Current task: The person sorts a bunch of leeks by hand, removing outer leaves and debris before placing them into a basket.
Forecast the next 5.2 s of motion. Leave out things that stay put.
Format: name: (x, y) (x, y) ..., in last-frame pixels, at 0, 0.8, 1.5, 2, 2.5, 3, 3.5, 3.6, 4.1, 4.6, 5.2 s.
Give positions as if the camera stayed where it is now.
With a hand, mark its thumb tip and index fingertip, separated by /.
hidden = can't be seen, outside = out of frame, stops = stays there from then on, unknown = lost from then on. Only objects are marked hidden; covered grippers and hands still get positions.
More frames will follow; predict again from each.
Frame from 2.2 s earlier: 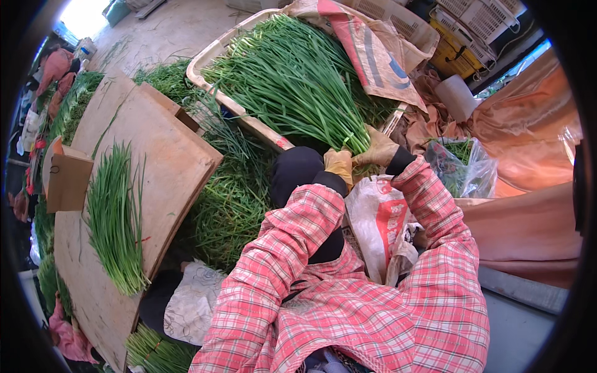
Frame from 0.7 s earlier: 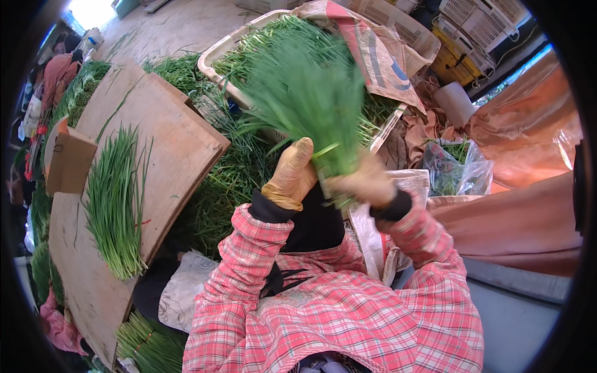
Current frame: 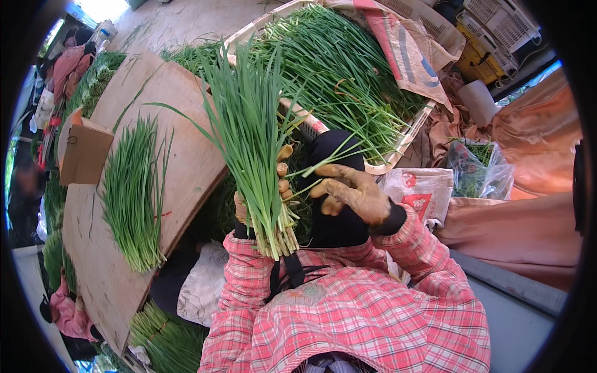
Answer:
bunch of green leeks: (255, 154) (216, 215) (228, 213) (143, 186) (126, 122) (119, 167) (172, 274) (170, 273) (177, 291) (173, 298) (171, 300)
left hand: (239, 190)/(281, 155) (215, 251)/(243, 217) (260, 247)/(262, 235) (170, 207)/(159, 177) (133, 125)/(125, 106) (88, 134)/(90, 127) (105, 286)/(108, 284) (111, 290)/(114, 289) (123, 287)/(127, 283) (134, 284)/(134, 267) (134, 291)/(132, 274)
right hand: (331, 178)/(320, 175) (249, 254)/(263, 268) (222, 209)/(226, 195) (153, 209)/(140, 160) (130, 148)/(127, 114) (137, 192)/(119, 146) (237, 243)/(246, 239) (261, 219)/(269, 218) (246, 189)/(238, 189) (189, 267)/(192, 261) (167, 272)/(156, 260)

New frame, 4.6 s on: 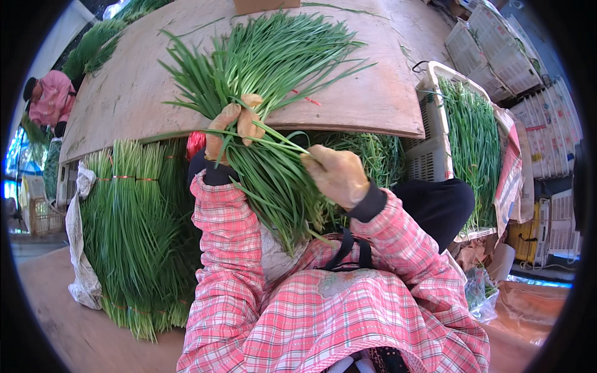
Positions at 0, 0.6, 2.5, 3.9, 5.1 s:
bunch of green leeks: (261, 168) (250, 167) (246, 193) (248, 190) (251, 182)
left hand: (234, 105)/(261, 95) (215, 113)/(238, 98) (153, 176)/(158, 164) (161, 165)/(167, 149) (161, 156)/(169, 144)
right hand: (311, 160)/(315, 160) (284, 140)/(283, 119) (380, 178)/(390, 169) (316, 197)/(320, 182) (383, 186)/(381, 188)

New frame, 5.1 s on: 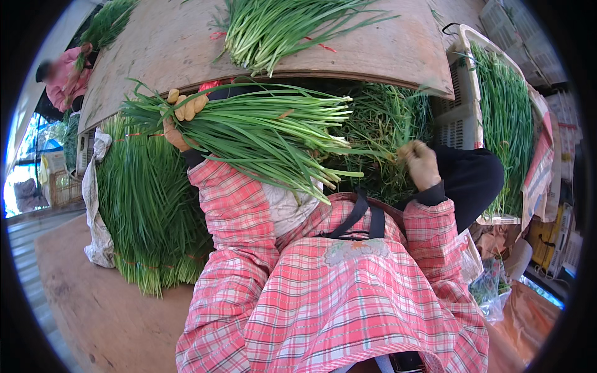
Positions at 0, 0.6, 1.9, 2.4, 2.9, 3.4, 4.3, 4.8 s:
bunch of green leeks: (257, 131) (255, 133) (252, 120) (256, 127) (253, 127) (248, 135) (247, 129) (264, 141)
left hand: (163, 109)/(169, 96) (161, 111)/(168, 98) (159, 112)/(167, 123) (155, 112)/(164, 97) (159, 122)/(166, 118) (159, 136)/(161, 131) (166, 141)/(166, 141) (175, 135)/(182, 125)
right hand: (404, 143)/(402, 145) (388, 116)/(386, 114) (331, 151)/(321, 135) (368, 164)/(363, 170) (333, 117)/(324, 123) (317, 156)/(311, 143) (379, 150)/(380, 151) (335, 162)/(329, 153)

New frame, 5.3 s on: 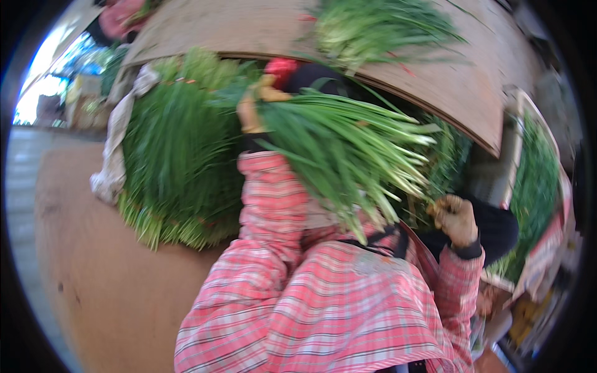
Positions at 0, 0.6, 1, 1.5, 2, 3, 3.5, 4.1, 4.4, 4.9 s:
bunch of green leeks: (336, 145) (305, 150) (314, 149) (311, 153) (314, 152) (300, 147) (300, 149) (305, 152) (303, 149) (315, 149)
left hand: (260, 81)/(263, 88) (228, 105)/(232, 107) (238, 101)/(239, 100) (236, 106)/(240, 104) (246, 89)/(256, 85) (226, 97)/(232, 97) (225, 91)/(243, 81) (231, 87)/(247, 81) (231, 86)/(247, 78) (243, 83)/(262, 76)
right hand: (433, 210)/(434, 208) (402, 179)/(394, 180) (379, 170)/(376, 157) (445, 186)/(443, 189) (399, 139)/(395, 139) (434, 191)/(431, 193) (362, 173)/(360, 169) (422, 185)/(422, 185) (402, 180)/(408, 163) (398, 166)/(390, 171)

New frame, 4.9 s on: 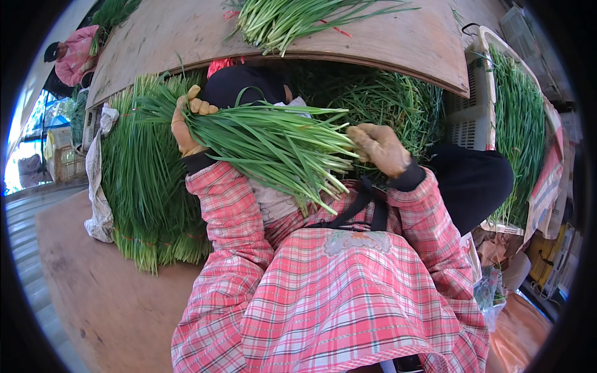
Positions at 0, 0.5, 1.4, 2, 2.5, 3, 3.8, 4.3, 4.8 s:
bunch of green leeks: (266, 140) (258, 141) (259, 148) (246, 166) (250, 161) (253, 138) stops
left hand: (179, 100)/(194, 88) (180, 98)/(193, 88) (174, 110)/(182, 103) (139, 134)/(140, 121) (138, 125)/(141, 106) (166, 120)/(168, 114) (167, 115)/(169, 121) (169, 120)/(172, 124) (179, 107)/(176, 126)
right hand: (353, 134)/(348, 140) (323, 151)/(308, 127) (305, 178)/(306, 167) (364, 122)/(358, 103) (361, 91)/(349, 96) (338, 133)/(332, 127) (320, 137)/(313, 131) (399, 149)/(405, 146) (330, 151)/(322, 144)

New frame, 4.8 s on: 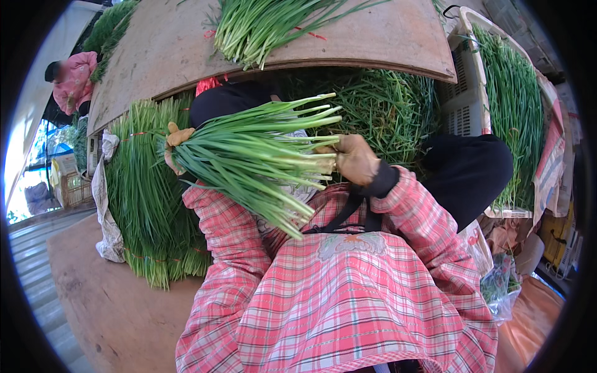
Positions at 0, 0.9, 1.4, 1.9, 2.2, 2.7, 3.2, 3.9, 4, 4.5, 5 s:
left hand: (172, 128)/(171, 147) (169, 139)/(173, 143) (170, 124)/(168, 140) (168, 129)/(176, 122) (166, 129)/(178, 117) (166, 123)/(179, 106) (169, 120)/(182, 105) (171, 115)/(184, 99) (171, 115)/(185, 98) (172, 114)/(188, 94) (173, 115)/(187, 94)
right hand: (320, 157)/(312, 151) (362, 164)/(353, 159) (331, 126)/(322, 130) (313, 154)/(316, 141) (383, 155)/(379, 151) (337, 160)/(333, 151) (345, 103)/(343, 96) (317, 141)/(310, 132) (308, 125)/(309, 121) (274, 78)/(273, 66) (380, 24)/(383, 11)

